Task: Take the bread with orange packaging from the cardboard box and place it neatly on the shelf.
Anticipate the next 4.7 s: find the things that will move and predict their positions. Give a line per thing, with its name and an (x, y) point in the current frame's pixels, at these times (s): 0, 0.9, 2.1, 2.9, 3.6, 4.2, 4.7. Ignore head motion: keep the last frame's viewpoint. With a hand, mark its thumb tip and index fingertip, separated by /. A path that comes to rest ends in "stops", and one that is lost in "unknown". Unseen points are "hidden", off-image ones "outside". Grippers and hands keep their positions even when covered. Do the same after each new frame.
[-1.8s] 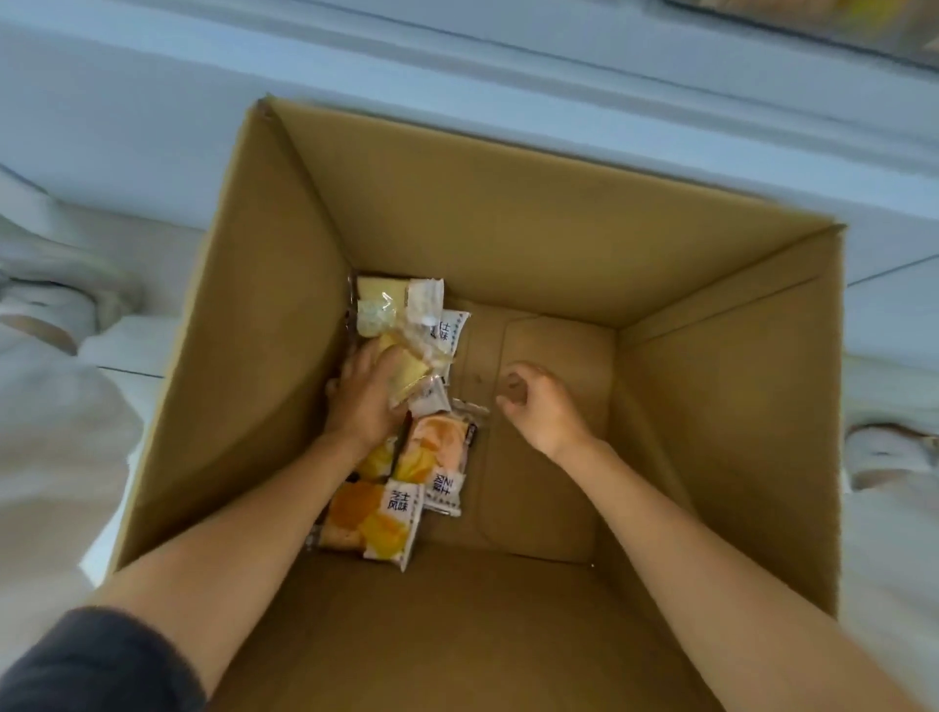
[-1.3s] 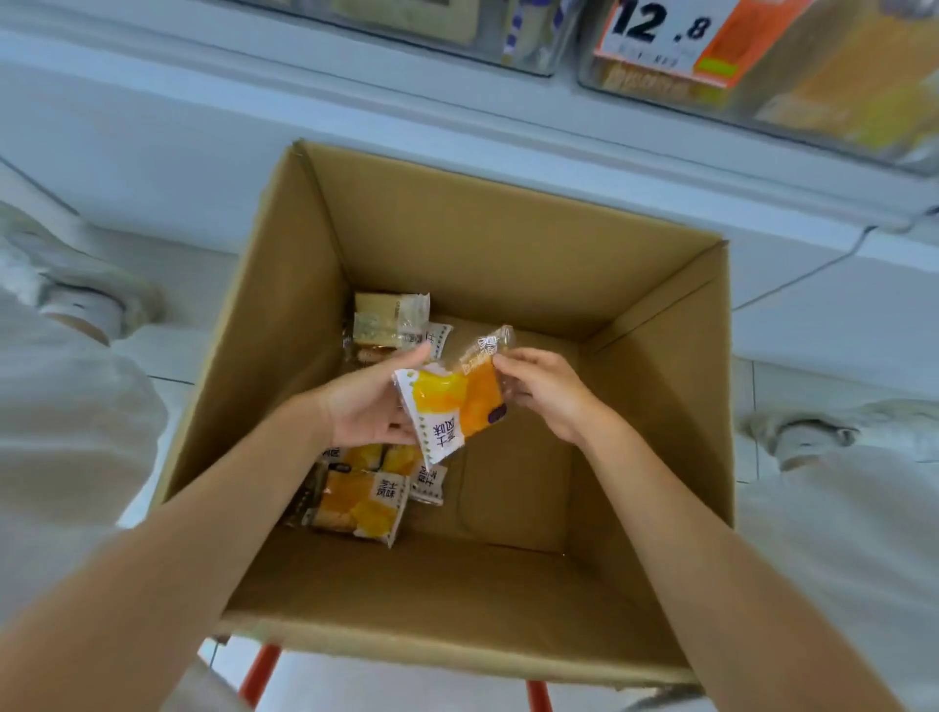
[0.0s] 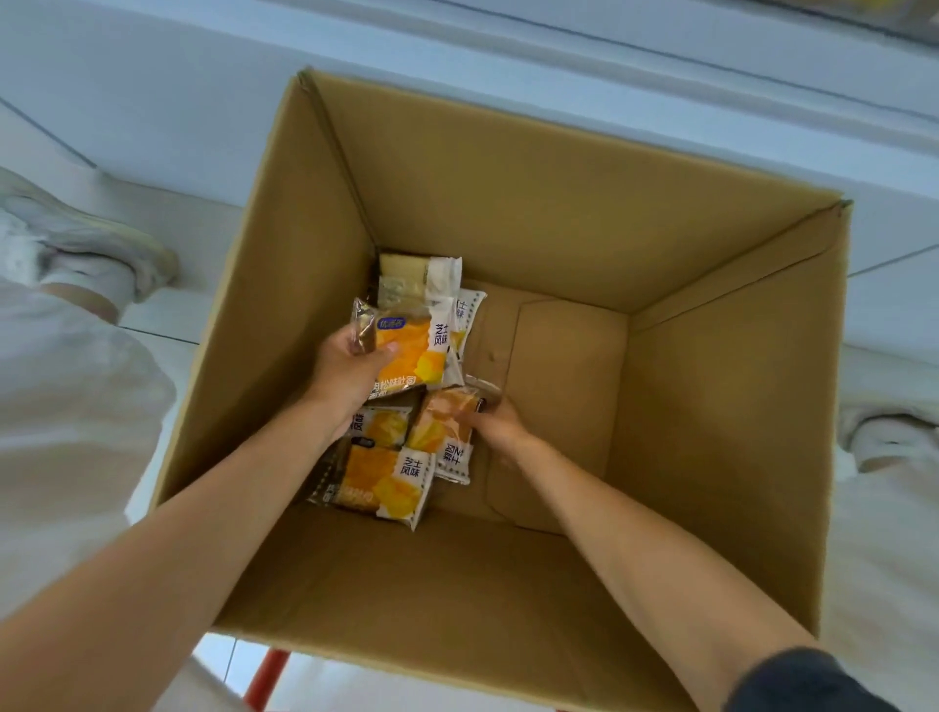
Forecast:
orange bread packet: (408, 349) (458, 317) outside outside outside stops
orange bread packet: (445, 430) (548, 355) outside outside outside outside outside
orange bread packet: (427, 371) (427, 371) (427, 371) (427, 371) (427, 371) (427, 371) (416, 355)
left hand: (397, 346)/(396, 331) (446, 293)/(448, 296) unknown
right hand: (448, 419)/(469, 403) (563, 346)/(542, 319) unknown

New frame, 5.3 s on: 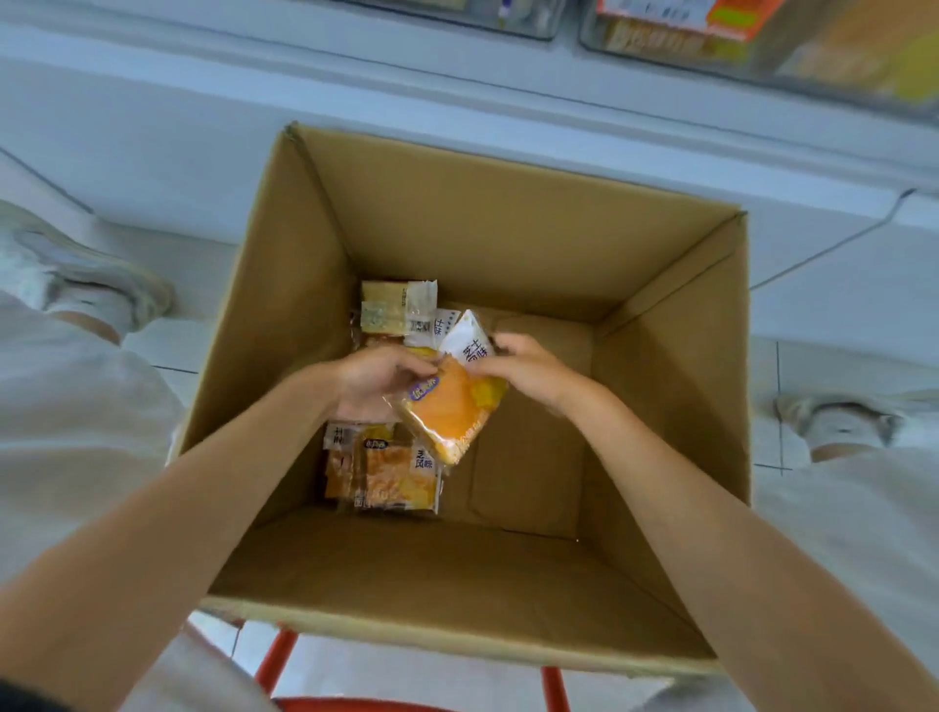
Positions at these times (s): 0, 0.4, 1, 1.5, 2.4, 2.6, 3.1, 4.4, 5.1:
orange bread packet: (452, 393) (455, 360) (384, 373) (416, 346) outside outside outside outside outside
orange bread packet: (396, 477) (396, 477) (400, 477) (458, 404) outside outside outside outside outside
orange bread packet: (399, 307) (399, 307) (399, 307) (399, 307) (399, 307) (399, 307) (399, 307) (399, 307) (417, 318)
left hand: (439, 372)/(459, 376) (413, 316)/(438, 345) (375, 359)/(368, 360) (406, 328)/(407, 349) outside outside outside (436, 322)/(410, 284) (403, 340)/(399, 311)
right hand: (462, 372)/(463, 349) (471, 351)/(474, 342) (414, 469)/(422, 425) (469, 391)/(464, 373) outside outside outside (509, 335)/(525, 293) (480, 358)/(491, 327)

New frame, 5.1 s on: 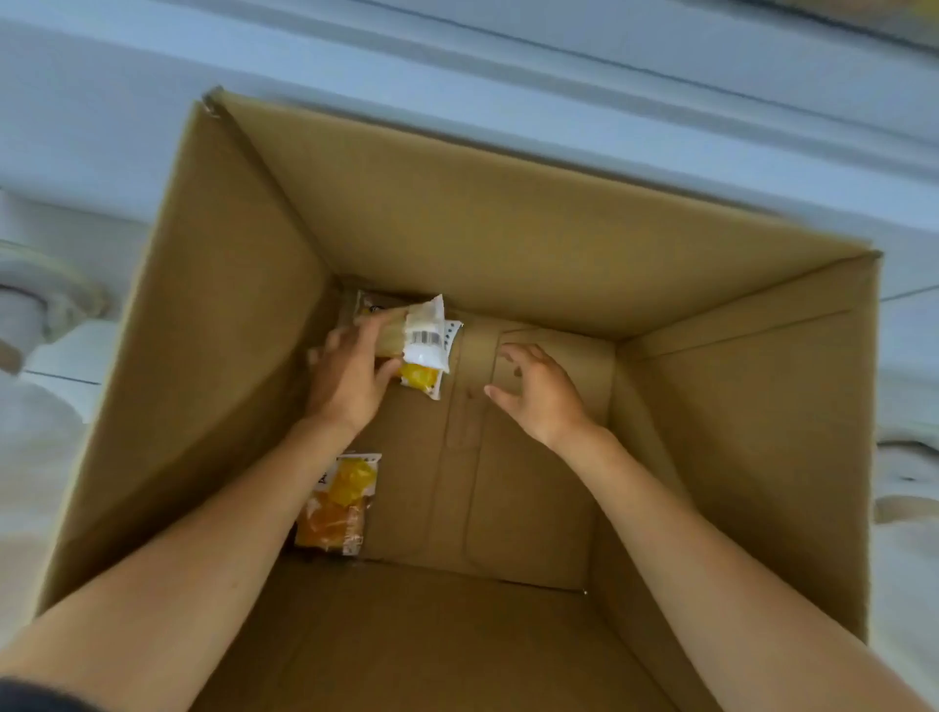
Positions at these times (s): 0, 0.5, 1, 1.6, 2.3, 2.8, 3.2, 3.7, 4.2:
orange bread packet: (408, 335) (477, 425) (505, 387) (516, 395) (933, 278) hidden hidden hidden hidden
orange bread packet: (423, 373) (423, 373) (403, 344) (419, 363) (848, 124) hidden hidden hidden hidden
left hand: (390, 361)/(386, 325) (432, 372)/(440, 402) (403, 353)/(358, 316) (426, 391)/(409, 364) outside/(798, 144) unknown
right hand: (484, 388)/(498, 347) (491, 411)/(492, 385) (511, 380)/(517, 366) (520, 390)/(526, 372) outside/(906, 196) unknown

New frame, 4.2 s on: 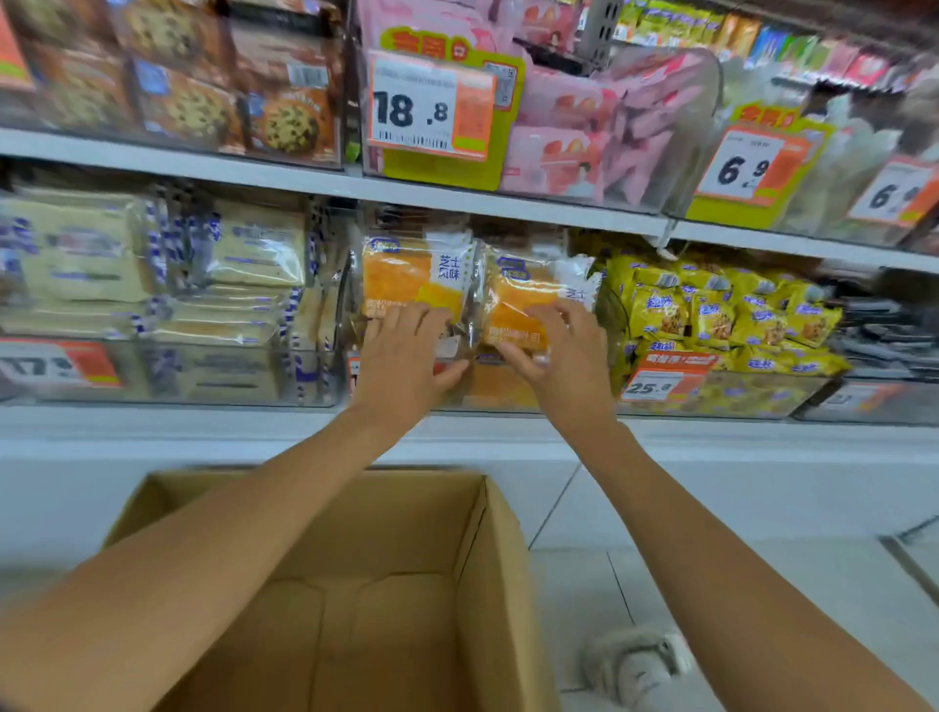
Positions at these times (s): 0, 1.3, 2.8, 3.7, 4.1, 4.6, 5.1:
orange bread packet: hidden (267, 709) (400, 285) (410, 284) (418, 287) (412, 293) (410, 304)
left hand: (463, 363)/(446, 321) (280, 711)/(276, 700) (380, 249)/(384, 251) (401, 327)/(411, 280) (443, 318)/(442, 259) (434, 334)/(426, 268) (148, 651)/(105, 543)
right hand: (499, 340)/(524, 314) outside/(318, 650) (411, 322)/(401, 264) (441, 299)/(464, 250) (475, 310)/(496, 257) (477, 320)/(508, 262) (456, 621)/(483, 526)

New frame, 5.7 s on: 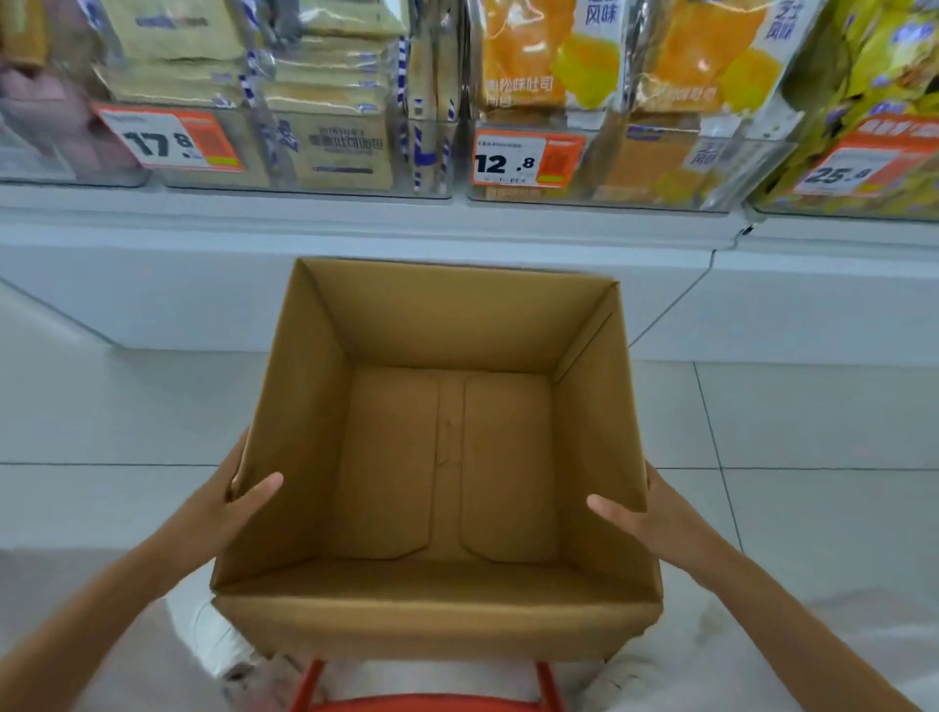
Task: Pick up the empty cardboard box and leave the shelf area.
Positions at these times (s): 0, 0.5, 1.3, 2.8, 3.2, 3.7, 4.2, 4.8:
cardboard box: (448, 458) (463, 489) (711, 529) outside outside outside outside outside
left hand: (284, 476)/(274, 425) (339, 504)/(318, 428) outside/(933, 271) outside outside outside outside outside
right hand: (584, 503)/(609, 449) (635, 565)/(657, 521) outside unknown

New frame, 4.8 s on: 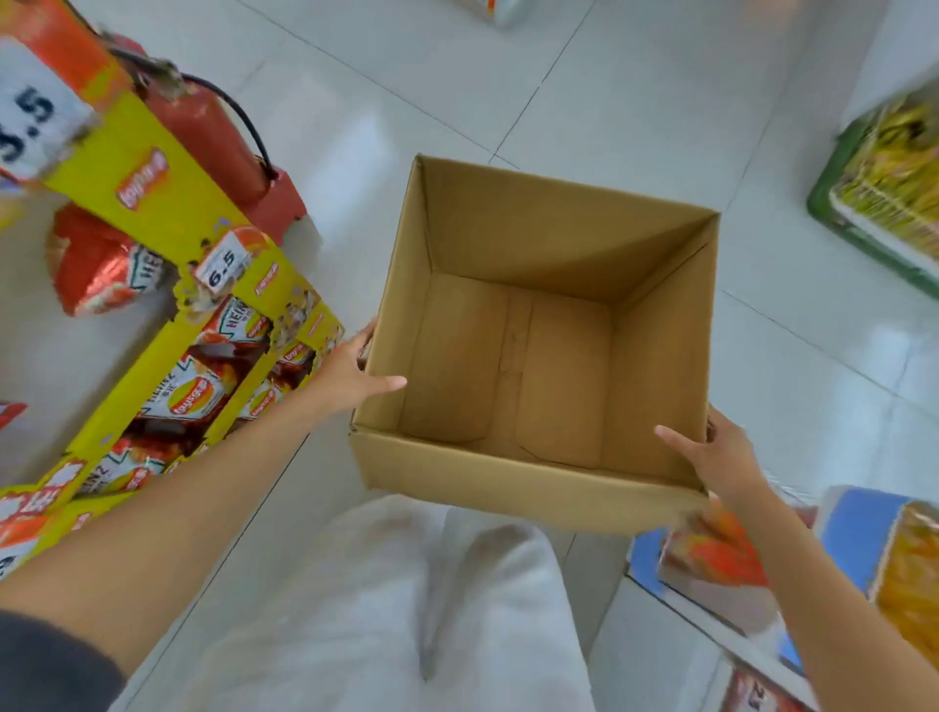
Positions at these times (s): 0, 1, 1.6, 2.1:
cardboard box: (528, 352) (428, 142) (367, 197) (356, 201)
left hand: (408, 385)/(379, 322) (391, 218)/(337, 228) (356, 267)/(315, 278) (355, 277)/(312, 293)
right hand: (655, 430)/(670, 412) (523, 109)/(516, 97) (438, 163)/(427, 149) (431, 173)/(422, 153)

